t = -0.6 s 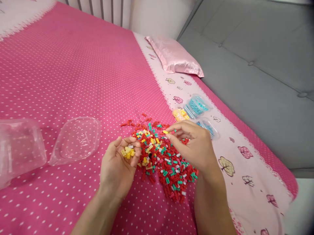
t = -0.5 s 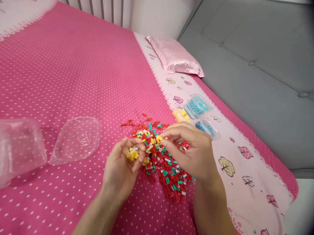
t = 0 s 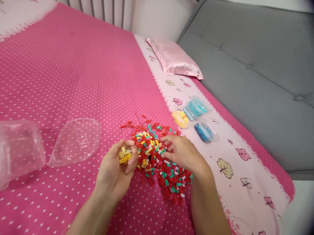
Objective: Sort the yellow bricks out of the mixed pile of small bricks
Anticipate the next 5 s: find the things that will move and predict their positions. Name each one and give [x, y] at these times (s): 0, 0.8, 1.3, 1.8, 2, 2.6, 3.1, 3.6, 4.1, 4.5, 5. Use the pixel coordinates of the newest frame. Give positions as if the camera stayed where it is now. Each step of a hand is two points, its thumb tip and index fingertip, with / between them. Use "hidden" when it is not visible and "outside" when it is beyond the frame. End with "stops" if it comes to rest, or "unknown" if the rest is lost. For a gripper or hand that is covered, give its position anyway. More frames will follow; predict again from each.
handful of yellow bricks: [125, 155] [124, 154] [124, 154] [134, 157] [134, 157] [129, 156] [130, 156] [131, 156] [133, 157] [130, 155] [129, 156]
small yellow brick: hidden [164, 137] [167, 135] [147, 146] hidden hidden hidden hidden hidden hidden hidden
small yellow brick: hidden hidden hidden hidden hidden hidden [159, 147] [163, 134] [138, 150] hidden hidden
left hand: [127, 143]/[133, 144] [124, 144]/[130, 145] [123, 144]/[129, 144] [135, 144]/[143, 141] [136, 146]/[144, 144] [131, 147]/[135, 145] [132, 146]/[135, 145] [132, 146]/[138, 144] [134, 145]/[143, 144] [132, 146]/[137, 145] [131, 146]/[135, 145]
right hand: [164, 153]/[161, 141] [162, 140]/[156, 134] [167, 135]/[161, 128] [150, 147]/[136, 138] [162, 138]/[152, 125] [163, 143]/[158, 139] [162, 145]/[160, 145] [164, 136]/[163, 134] [160, 145]/[155, 140] [163, 147]/[158, 144] [159, 149]/[155, 146]

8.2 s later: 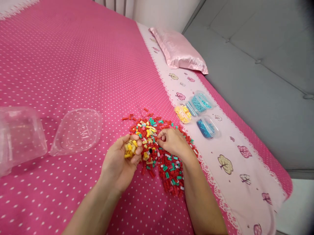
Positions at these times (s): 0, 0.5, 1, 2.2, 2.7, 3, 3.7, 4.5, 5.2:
handful of yellow bricks: [130, 149] [130, 149] [131, 148] [127, 144] [134, 148] [133, 152] [171, 124] [186, 110] hidden
pile of mixed small bricks: [162, 153] [162, 153] [162, 153] [162, 153] [162, 153] [162, 153] [162, 153] [162, 153] [165, 146]
small orange-yellow brick: hidden [159, 139] [172, 126] [128, 136] hidden hidden hidden hidden hidden
left hand: [132, 139]/[136, 139] [132, 139]/[137, 138] [133, 139]/[138, 138] [127, 135]/[133, 133] [114, 139]/[135, 134] [116, 158]/[144, 133] [103, 185]/[136, 136] [119, 128]/[126, 122] [142, 138]/[140, 127]
right hand: [160, 142]/[158, 141] [163, 141]/[158, 140] [174, 130]/[172, 127] [148, 134]/[146, 121] [145, 137]/[132, 133] [139, 138]/[133, 136] [175, 115]/[172, 109] [213, 99]/[204, 97] [152, 144]/[143, 133]

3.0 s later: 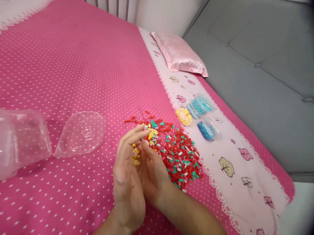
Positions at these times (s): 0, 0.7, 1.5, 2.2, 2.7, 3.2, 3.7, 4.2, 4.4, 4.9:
handful of yellow bricks: [137, 154] [173, 126] [187, 112] hidden hidden hidden hidden hidden hidden hidden
left hand: [124, 161]/[148, 136] [113, 186]/[142, 139] [123, 131]/[129, 125] [145, 141]/[143, 129] [159, 161]/[160, 138] [152, 159]/[156, 146] [150, 150]/[155, 141] [156, 157]/[156, 150] [152, 153]/[153, 151] [142, 172]/[144, 133]
right hand: [142, 140]/[137, 139] [176, 118]/[174, 112] [214, 102]/[205, 100] [154, 147]/[145, 136] [159, 168]/[161, 135] [163, 160]/[161, 135] [177, 141]/[173, 131] [170, 146]/[165, 145] [174, 144]/[169, 142] [158, 149]/[156, 144]

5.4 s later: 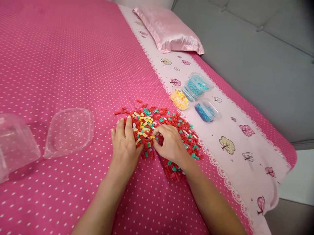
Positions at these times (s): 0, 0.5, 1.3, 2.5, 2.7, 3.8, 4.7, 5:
small pale yellow brick: hidden hidden hidden hidden hidden [151, 110] [113, 136] [109, 137]
left hand: [140, 142]/[131, 118] [128, 125]/[123, 117] [115, 123]/[120, 122] [105, 133]/[106, 132] [106, 132]/[106, 133] [108, 132]/[112, 130] [114, 130]/[117, 130] [113, 130]/[112, 135]
right hand: [156, 139]/[153, 137] [160, 137]/[157, 136] [157, 136]/[155, 136] [154, 115]/[146, 113] [150, 118]/[144, 114] [151, 113]/[148, 109] [158, 113]/[153, 110] [154, 121]/[151, 119]

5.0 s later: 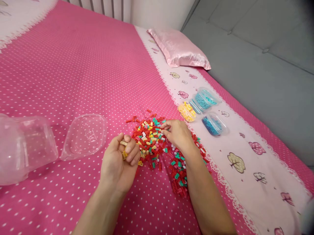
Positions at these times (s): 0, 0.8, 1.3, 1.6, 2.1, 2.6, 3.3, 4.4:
small pale yellow brick: hidden [164, 127] [200, 112] [132, 144] [125, 142] hidden hidden hidden
left hand: [127, 136]/[127, 142] [126, 137]/[127, 141] [130, 137]/[134, 139] [129, 136]/[136, 137] [125, 137]/[127, 140] stops
right hand: [163, 130]/[160, 128] [165, 127]/[164, 128] [202, 120]/[201, 112] [151, 141]/[149, 133] [145, 132]/[139, 127] [156, 128]/[144, 123] [154, 130]/[143, 128] [154, 133]/[147, 132]

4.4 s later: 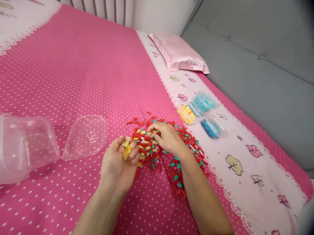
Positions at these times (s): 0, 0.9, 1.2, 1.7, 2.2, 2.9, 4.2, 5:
small pale yellow brick: hidden hidden hidden hidden [152, 138] [167, 122] [131, 145] [131, 145]
right hand: [154, 134]/[147, 133] [157, 141]/[151, 136] [160, 136]/[154, 133] [157, 136]/[151, 133] [157, 139]/[152, 138] [168, 124]/[166, 123] [170, 136]/[165, 135] [167, 136]/[164, 139]

